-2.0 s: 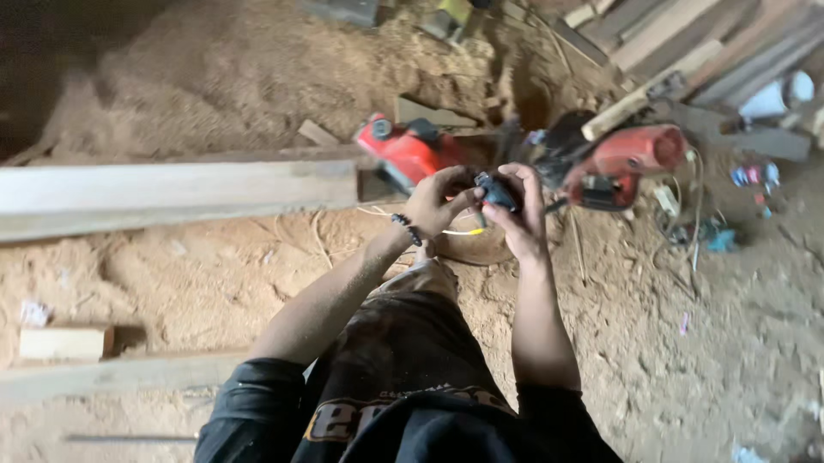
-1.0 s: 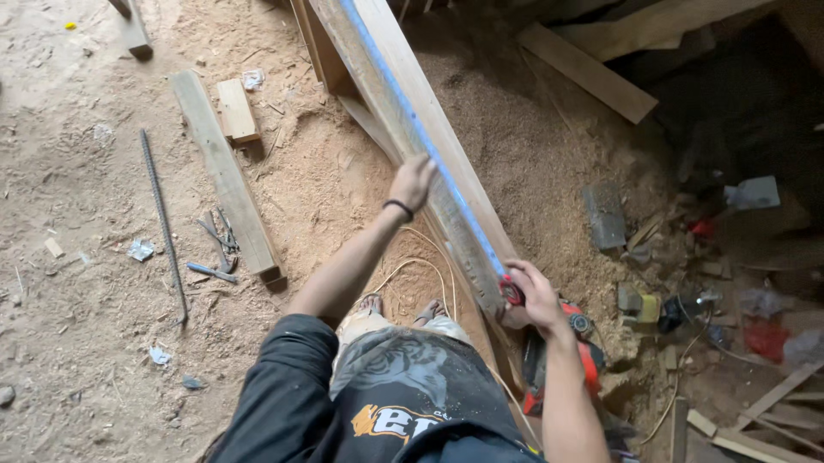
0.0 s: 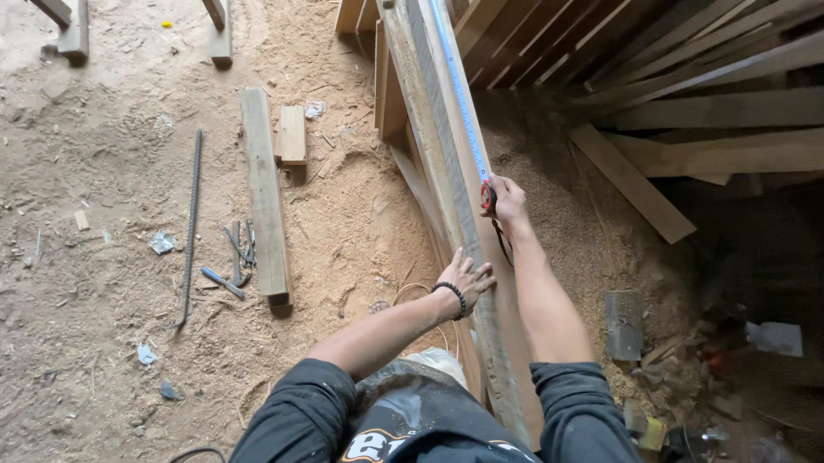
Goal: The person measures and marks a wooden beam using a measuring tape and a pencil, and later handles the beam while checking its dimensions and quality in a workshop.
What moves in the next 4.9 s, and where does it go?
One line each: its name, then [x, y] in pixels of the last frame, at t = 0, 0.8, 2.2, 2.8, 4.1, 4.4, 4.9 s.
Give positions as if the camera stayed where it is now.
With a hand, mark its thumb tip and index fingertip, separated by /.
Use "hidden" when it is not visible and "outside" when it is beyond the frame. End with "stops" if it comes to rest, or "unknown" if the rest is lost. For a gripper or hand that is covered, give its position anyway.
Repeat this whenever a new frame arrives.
red and black tape measure: [489, 199] [529, 331] outside outside [549, 456] stops
left hand: [474, 316]/[496, 284] [474, 322]/[495, 285] [498, 416]/[524, 380] [496, 427]/[526, 388] [506, 432]/[532, 391] stops
right hand: [488, 175]/[485, 180] [532, 317]/[528, 315] outside/[556, 457] outside/[552, 451] [532, 456]/[547, 449] stops

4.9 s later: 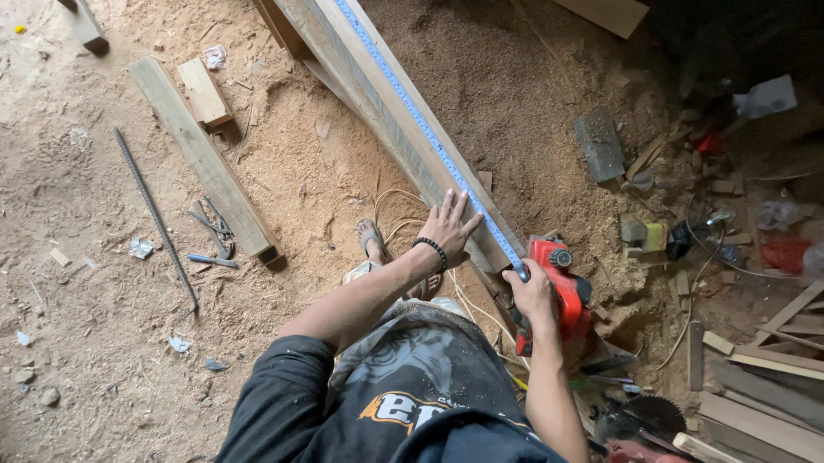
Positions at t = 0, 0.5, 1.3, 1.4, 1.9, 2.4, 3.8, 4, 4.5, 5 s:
red and black tape measure: [520, 273] [521, 272] [499, 272] [497, 274] [497, 276] [477, 265] [442, 265] stops
left hand: [468, 267]/[481, 222] [469, 268]/[482, 222] [460, 180]/[465, 177] [456, 179]/[466, 181] [459, 186]/[469, 192] [488, 244]/[493, 243] [454, 278]/[464, 272] [461, 271]/[463, 267] [464, 251]/[453, 266] [464, 263]/[461, 263]
right hand: [504, 279]/[517, 270] [505, 279]/[518, 272] [488, 281]/[489, 269] [485, 283]/[486, 271] [487, 286]/[488, 271] [476, 260]/[473, 247] [495, 218]/[499, 220] [495, 220]/[498, 221] [496, 221]/[499, 224] [508, 223]/[508, 221]

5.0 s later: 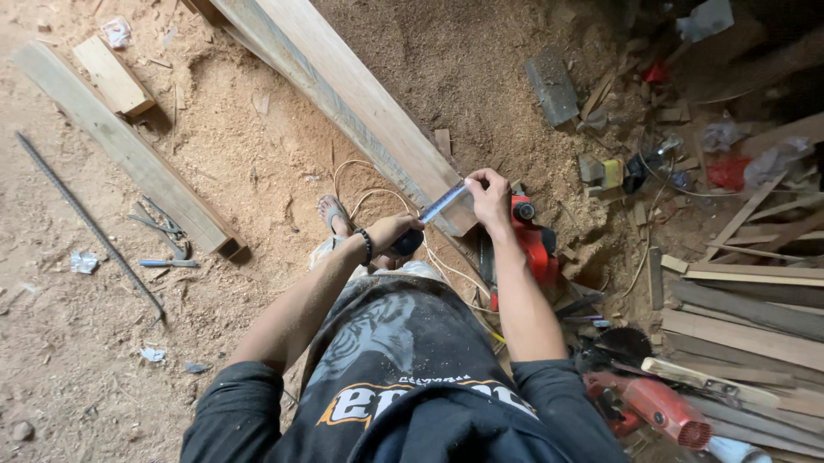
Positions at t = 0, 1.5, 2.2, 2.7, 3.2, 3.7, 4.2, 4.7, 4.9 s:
red and black tape measure: [407, 240] [427, 223] [484, 228] [470, 281] [541, 364] [647, 462] [668, 420] hidden hidden
left hand: [429, 231]/[426, 232] [443, 220]/[434, 198] [410, 200]/[432, 163] [409, 195]/[441, 163] [470, 258]/[496, 228] [522, 358]/[538, 334] [529, 358]/[540, 334] [549, 357]/[542, 351] [526, 300]/[531, 294]
right hand: [468, 184]/[468, 181] [456, 209]/[454, 205] [475, 220]/[490, 218] [467, 272]/[480, 278] [552, 360]/[556, 373] outside [684, 426]/[692, 433] [562, 336]/[578, 321] [533, 280]/[547, 262]

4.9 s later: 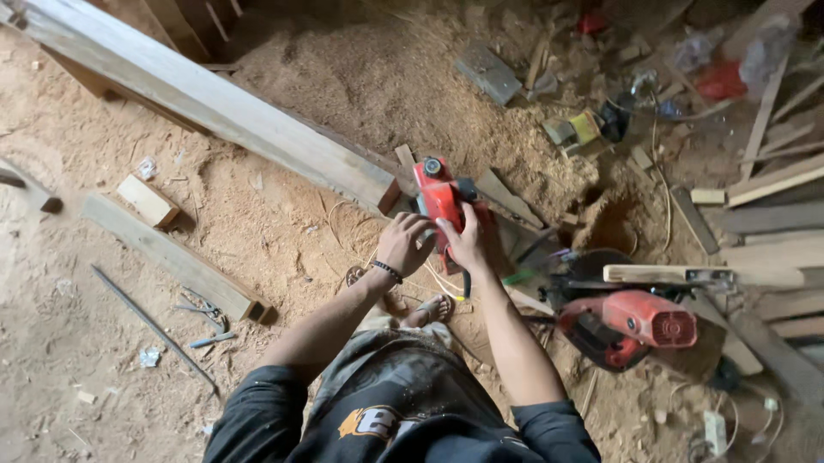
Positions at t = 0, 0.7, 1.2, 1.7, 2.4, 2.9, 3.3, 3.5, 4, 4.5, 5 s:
red electric planer: [444, 206] [469, 217] [468, 216] [471, 217] [471, 218] [473, 227] stops
left hand: [440, 243]/[442, 235] [388, 227]/[374, 178] [366, 214]/[375, 180] [354, 204]/[374, 183] [366, 226]/[374, 185] [488, 399]/[503, 388] outside outside [761, 384]/[746, 345] [771, 315]/[744, 296] outside
right hand: [437, 220]/[454, 203] [459, 211]/[476, 221] [467, 205]/[472, 220] [456, 205]/[470, 217] [446, 233]/[480, 231] [529, 377]/[545, 365] outside outside [810, 459]/[817, 445] outside outside

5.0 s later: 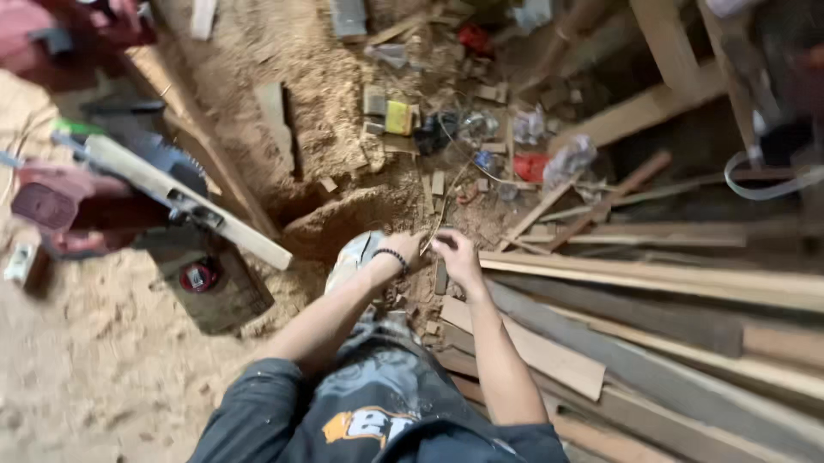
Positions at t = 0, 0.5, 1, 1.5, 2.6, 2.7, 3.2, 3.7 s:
left hand: [439, 267]/[430, 243] [418, 110]/[395, 106] outside outside outside outside outside outside
right hand: [431, 245]/[432, 233] [407, 78]/[402, 69] outside outside outside outside outside unknown

